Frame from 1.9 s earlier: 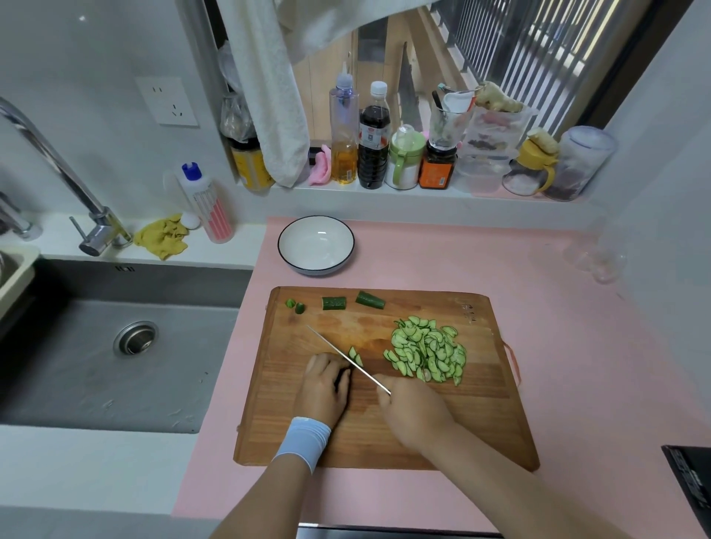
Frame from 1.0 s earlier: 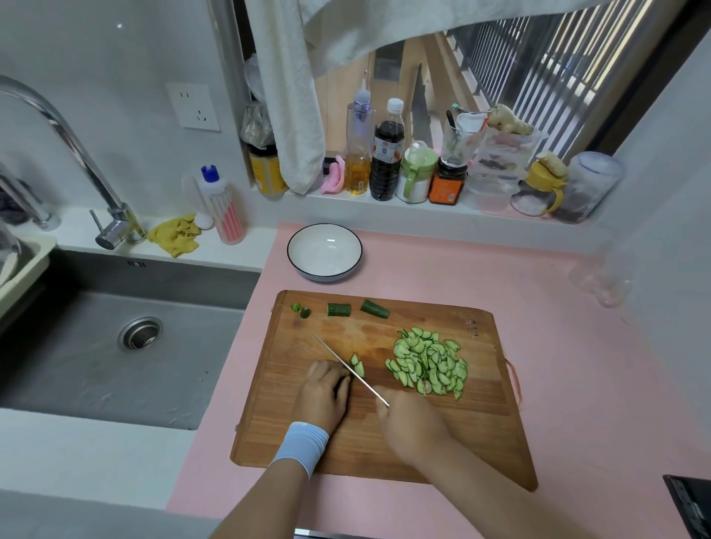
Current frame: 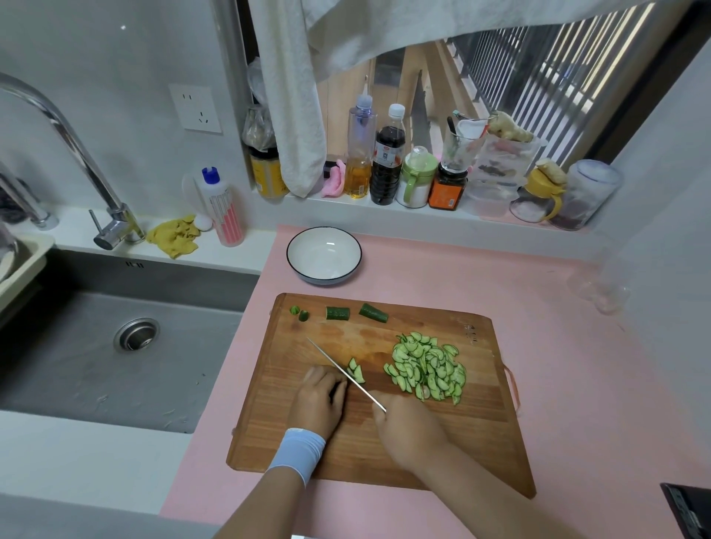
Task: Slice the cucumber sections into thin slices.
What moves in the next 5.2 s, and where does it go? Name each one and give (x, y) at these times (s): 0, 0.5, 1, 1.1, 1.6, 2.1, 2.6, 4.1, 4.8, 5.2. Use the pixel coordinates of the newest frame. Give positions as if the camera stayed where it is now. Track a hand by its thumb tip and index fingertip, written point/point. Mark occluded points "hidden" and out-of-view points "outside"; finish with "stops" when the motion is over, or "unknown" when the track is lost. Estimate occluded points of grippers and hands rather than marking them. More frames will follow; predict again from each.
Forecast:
steel cleaver with dark handle: (359, 386) (359, 389) (359, 390) (357, 386) (358, 391) (357, 388) (357, 390) (359, 396) (352, 397) (358, 402)
right hand: (378, 402)/(367, 403) (377, 405)/(367, 394) (380, 407)/(367, 398) (378, 403)/(367, 401) (378, 406)/(367, 397) (377, 407)/(371, 416) (375, 407)/(365, 405) (379, 417)/(376, 439) (369, 412)/(361, 397) (380, 421)/(367, 406)

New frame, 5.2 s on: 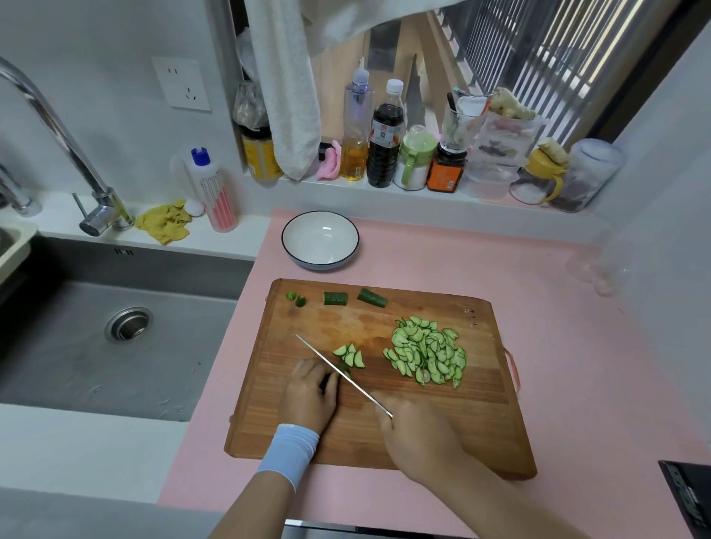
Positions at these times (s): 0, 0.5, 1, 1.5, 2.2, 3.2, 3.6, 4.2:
steel cleaver with dark handle: (358, 387) (351, 378) (359, 387) (351, 377) (362, 390) (355, 385) (361, 391) (346, 375)
right hand: (380, 405)/(367, 390) (371, 394)/(363, 400) (382, 405)/(367, 393) (371, 396)/(368, 411) (386, 409)/(377, 414) (375, 403)/(366, 402) (381, 407)/(368, 398) (367, 393)/(364, 405)

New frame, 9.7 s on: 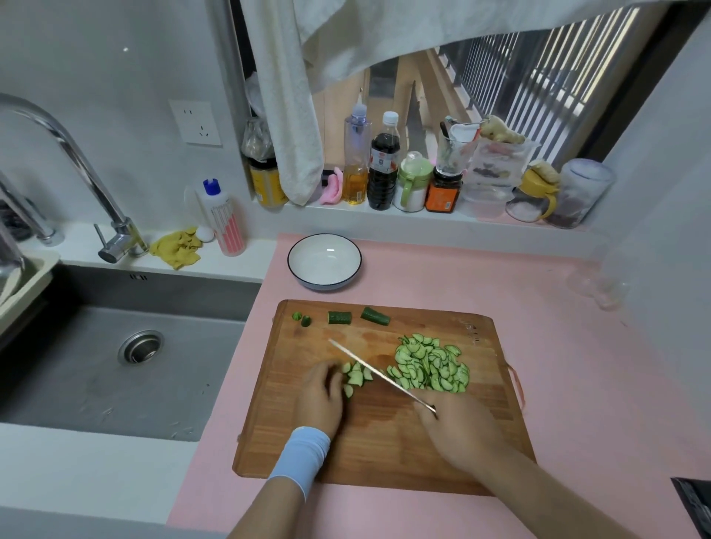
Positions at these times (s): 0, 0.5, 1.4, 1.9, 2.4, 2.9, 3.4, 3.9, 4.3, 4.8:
steel cleaver with dark handle: (394, 383) (417, 388) (413, 385) (407, 382) (407, 336) (398, 349) (385, 367) (415, 381) (424, 346) (407, 343)
longer dark green cucumber section: (375, 317) (375, 317) (375, 317) (375, 317) (375, 317) (375, 317) (375, 317) (375, 317) (378, 319) (355, 350)
small batch of cucumber slices: (357, 376) (377, 368) (372, 365) (361, 367) (359, 374) (390, 379) (394, 382) hidden hidden hidden
left hand: (337, 375)/(341, 366) (391, 377)/(386, 359) (367, 378)/(359, 374) (345, 353)/(339, 361) (350, 389)/(344, 362) (342, 379)/(342, 375) (322, 357)/(329, 360) (340, 357)/(353, 355) (361, 323)/(379, 302) (356, 353)/(356, 341)
right hand: (418, 398)/(401, 390) (464, 441)/(435, 405) (453, 381)/(434, 380) (445, 375)/(434, 379) (427, 352)/(425, 367) (410, 366)/(400, 373) (399, 387)/(390, 406) (432, 399)/(426, 423) (435, 363)/(431, 391) (415, 363)/(419, 385)

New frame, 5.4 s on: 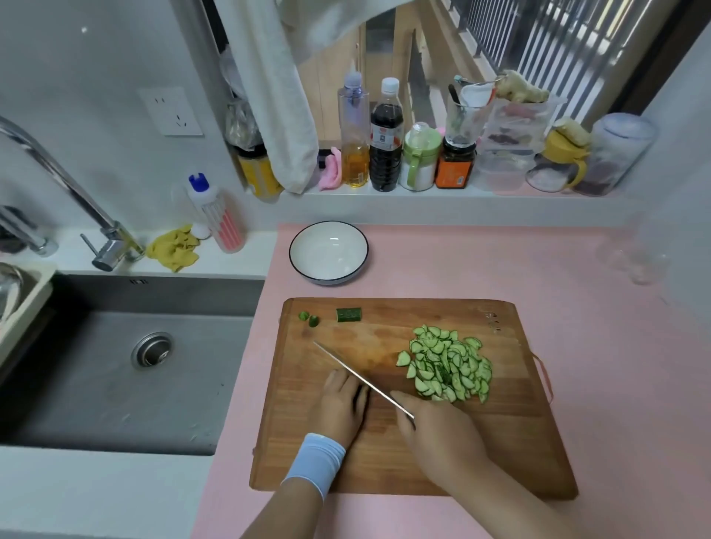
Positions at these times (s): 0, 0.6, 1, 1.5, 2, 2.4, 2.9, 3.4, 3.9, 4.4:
right hand: (396, 404)/(386, 380) (406, 415)/(394, 388) (390, 396)/(379, 381) (402, 412)/(391, 387) (390, 401)/(381, 379) (402, 416)/(393, 389) (387, 399)/(378, 384) (394, 416)/(386, 395) (388, 399)/(372, 389) (398, 414)/(385, 392)

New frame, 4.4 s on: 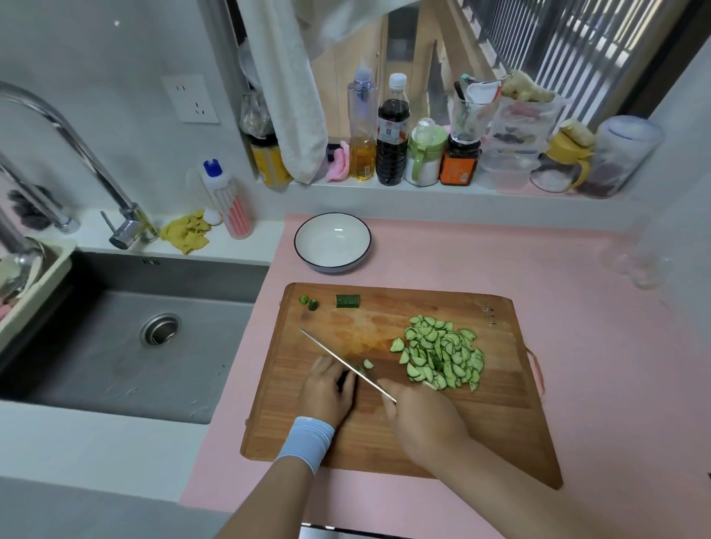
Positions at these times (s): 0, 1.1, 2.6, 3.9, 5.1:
steel cleaver with dark handle: (362, 376) (363, 379) (360, 372) (360, 383) (355, 389)
left hand: (349, 374)/(352, 367) (349, 377)/(352, 366) (347, 380)/(345, 381) stops
right hand: (385, 391)/(375, 372) (388, 395)/(379, 385) (389, 391)/(388, 409) (385, 400)/(375, 387) (382, 408)/(370, 390)

